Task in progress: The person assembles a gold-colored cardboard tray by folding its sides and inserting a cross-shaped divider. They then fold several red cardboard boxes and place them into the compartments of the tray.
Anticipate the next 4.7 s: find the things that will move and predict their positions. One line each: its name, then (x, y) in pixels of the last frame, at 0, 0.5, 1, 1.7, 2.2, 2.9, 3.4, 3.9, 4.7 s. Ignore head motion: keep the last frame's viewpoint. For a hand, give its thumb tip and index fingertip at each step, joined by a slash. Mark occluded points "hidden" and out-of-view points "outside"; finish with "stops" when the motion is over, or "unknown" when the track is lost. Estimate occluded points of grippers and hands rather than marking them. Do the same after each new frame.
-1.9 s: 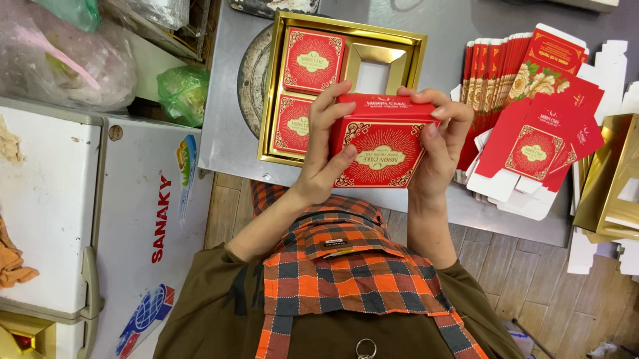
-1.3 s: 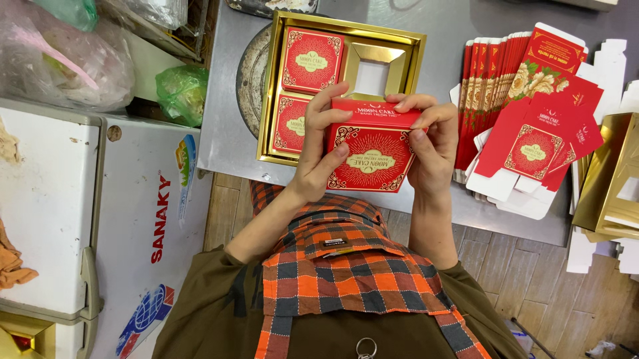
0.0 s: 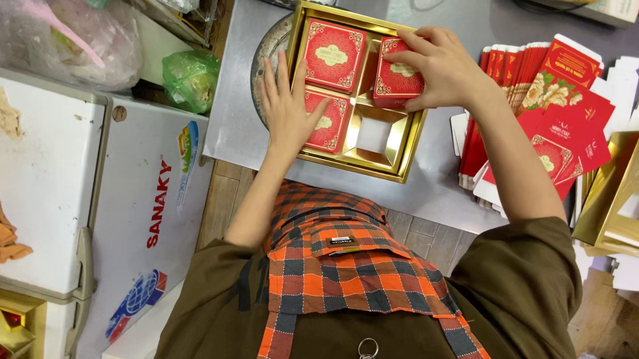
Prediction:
gold tray with four compartments: (351, 93) (351, 80) (358, 76) (359, 80) (362, 98) (354, 105) (354, 101) (360, 96) (371, 80)
red mooncake box: (401, 70) (388, 50) (388, 47) (392, 52) (396, 81) (391, 93) (392, 91) (405, 80) (403, 57)
left hand: (330, 98)/(304, 61) (333, 95)/(305, 53) (333, 92)/(304, 51) (333, 94)/(305, 52) (360, 145)/(356, 131) (370, 127)/(372, 118) (361, 143)/(368, 130) (379, 131)/(385, 80) (402, 152)/(423, 123)
right hand: (407, 107)/(388, 55) (391, 90)/(377, 40) (392, 84)/(375, 41) (378, 93)/(364, 46) (373, 113)/(378, 60) (366, 122)/(380, 71) (369, 128)/(385, 64) (372, 123)/(388, 55) (488, 150)/(545, 146)

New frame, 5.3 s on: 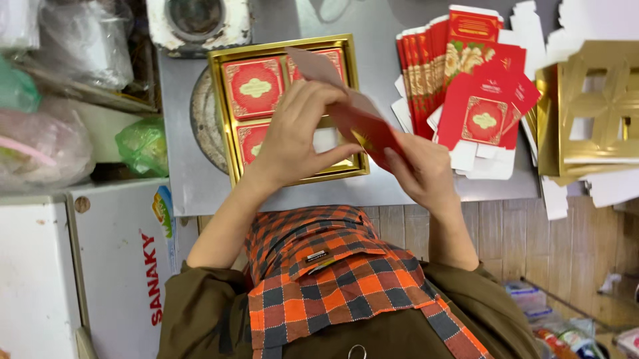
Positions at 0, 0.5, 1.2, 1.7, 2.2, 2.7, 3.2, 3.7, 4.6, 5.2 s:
red mooncake box: (354, 115) (341, 169) (319, 166) (322, 167) (325, 174) (314, 166) (314, 156) (316, 164) (315, 173) (314, 175)
left hand: (356, 148)/(344, 107) (348, 185)/(355, 148) (313, 145)/(301, 138) (324, 154)/(324, 137) (319, 154)/(327, 134) (308, 154)/(303, 113) (315, 170)/(283, 94) (314, 156)/(304, 124) (309, 136)/(317, 121) (317, 153)/(322, 129)
right hand: (388, 150)/(390, 129) (391, 185)/(343, 147) (347, 159)/(352, 125) (347, 151)/(368, 102) (350, 159)/(359, 105) (357, 167)/(363, 131) (347, 163)/(364, 82) (344, 149)/(368, 101) (341, 157)/(349, 100) (348, 155)/(347, 107)

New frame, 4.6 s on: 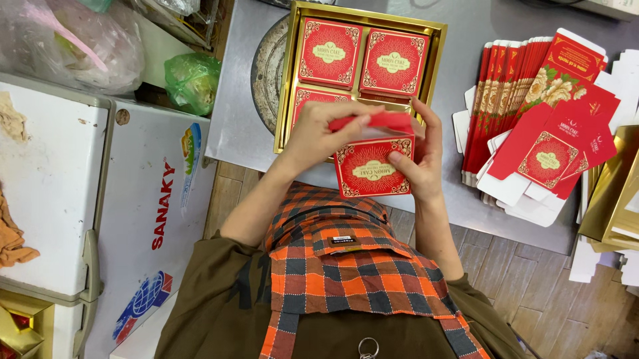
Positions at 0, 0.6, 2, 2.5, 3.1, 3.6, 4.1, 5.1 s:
red mooncake box: (373, 160) (376, 160) (381, 161) (384, 154) (380, 156) (381, 159) (358, 135) (352, 141)
left hand: (366, 121)/(379, 109) (369, 141)/(384, 119) (366, 130)/(374, 123) (379, 152)/(373, 103) (350, 137)/(339, 124) (359, 127)/(360, 123) (378, 167)/(365, 98) (374, 176)/(369, 101)
right hand: (389, 154)/(417, 99) (397, 154)/(413, 106) (420, 142)/(420, 116) (439, 145)/(429, 129) (412, 156)/(413, 136) (422, 137)/(415, 124) (387, 141)/(398, 114) (378, 138)/(370, 106)

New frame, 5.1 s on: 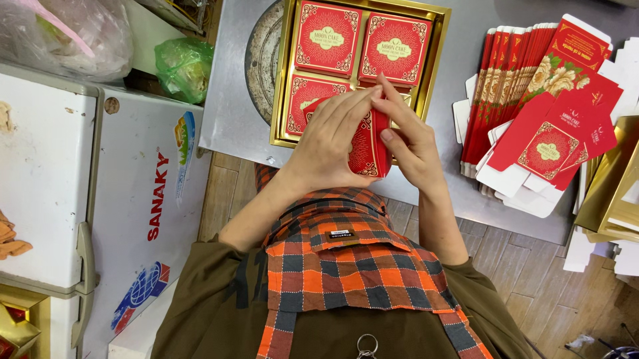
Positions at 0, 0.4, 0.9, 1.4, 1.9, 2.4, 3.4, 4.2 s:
red mooncake box: (354, 135) (356, 134) (352, 133) (351, 134) (353, 125) (352, 127) (353, 132) (385, 130)
left hand: (377, 171)/(375, 93) (378, 173)/(376, 99) (376, 173)/(373, 97) (372, 175)/(368, 98) (380, 159)/(377, 97) (381, 164)/(375, 98) (381, 169)/(379, 101) (361, 135)/(349, 125)
right hand: (382, 132)/(374, 98) (381, 132)/(393, 103) (374, 139)/(384, 107) (369, 138)/(374, 106) (383, 104)/(391, 104) (379, 109)/(387, 107) (380, 119)/(396, 96) (381, 156)/(380, 99)

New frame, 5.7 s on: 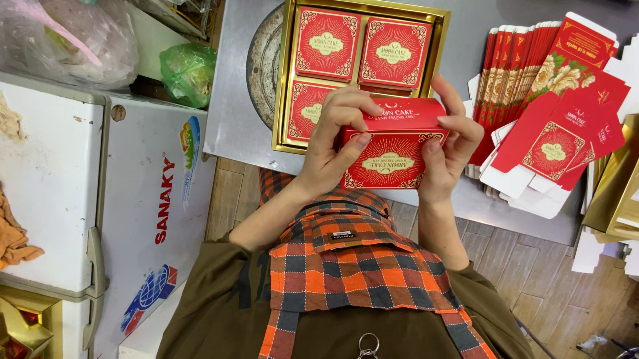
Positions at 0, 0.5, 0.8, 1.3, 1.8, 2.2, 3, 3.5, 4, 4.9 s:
gold tray with four compartments: (358, 85) (358, 85) (358, 85) (358, 85) (358, 85) (352, 77) (357, 85) (368, 81) (365, 89) (158, 316)
red mooncake box: (393, 54) (393, 54) (393, 54) (393, 54) (393, 54) (393, 54) (393, 54) (393, 54) (400, 61) (180, 264)
red mooncake box: (392, 147) (392, 146) (402, 120) (382, 116) (383, 121) (382, 110) (387, 121) (392, 119) (388, 124) (246, 286)
left hand: (370, 134)/(363, 126) (367, 140)/(373, 123) (373, 157)/(360, 80) (366, 128)/(345, 82) (377, 88)/(370, 69) (321, 86)/(282, 54) (323, 90)/(285, 54) (374, 101)/(371, 61) (306, 77)/(295, 65) (124, 300)/(107, 270)
right hand: (431, 139)/(442, 121) (427, 137)/(448, 106) (442, 102)/(443, 88) (430, 150)/(427, 137) (379, 158)/(371, 99) (384, 142)/(371, 94) (367, 138)/(374, 97) (369, 99)/(397, 59) (427, 89)/(424, 83) (285, 300)/(285, 250)

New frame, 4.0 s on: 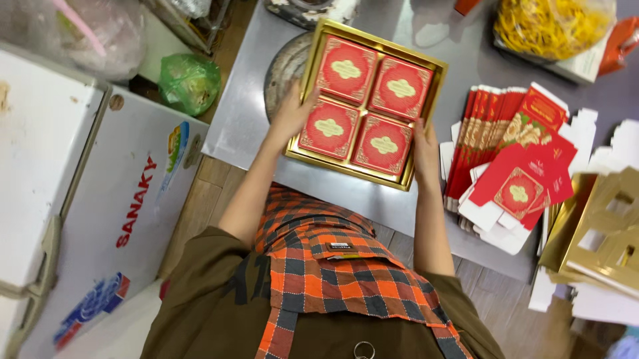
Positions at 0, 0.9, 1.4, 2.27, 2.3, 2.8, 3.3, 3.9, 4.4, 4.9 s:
gold tray with four compartments: (365, 106) (121, 281) outside hidden hidden hidden hidden hidden hidden hidden
red mooncake box: (400, 89) (177, 219) hidden hidden hidden hidden hidden hidden hidden hidden
red mooncake box: (383, 146) (222, 270) hidden hidden hidden hidden hidden hidden hidden hidden
flat red mooncake box blank: (515, 193) (515, 193) (515, 193) (515, 193) (515, 193) (515, 193) (363, 171) (411, 196) (427, 208) (427, 208)
gold tray with white bottom: (595, 229) (595, 229) (595, 229) (595, 229) (595, 229) (595, 229) (595, 229) (595, 229) (563, 259) (376, 114)
left hand: (316, 89)/(308, 78) (101, 259)/(91, 232) outside outside/(56, 343) outside/(67, 334) (207, 300)/(214, 280) (302, 208)/(304, 189) (392, 190)/(389, 181) (352, 180)/(360, 161) outside
right hand: (423, 121)/(421, 117) (257, 292)/(267, 243) outside outside outside outside (345, 162)/(397, 151) (396, 184)/(412, 180) (505, 263)/(516, 265) (398, 207)/(389, 200)

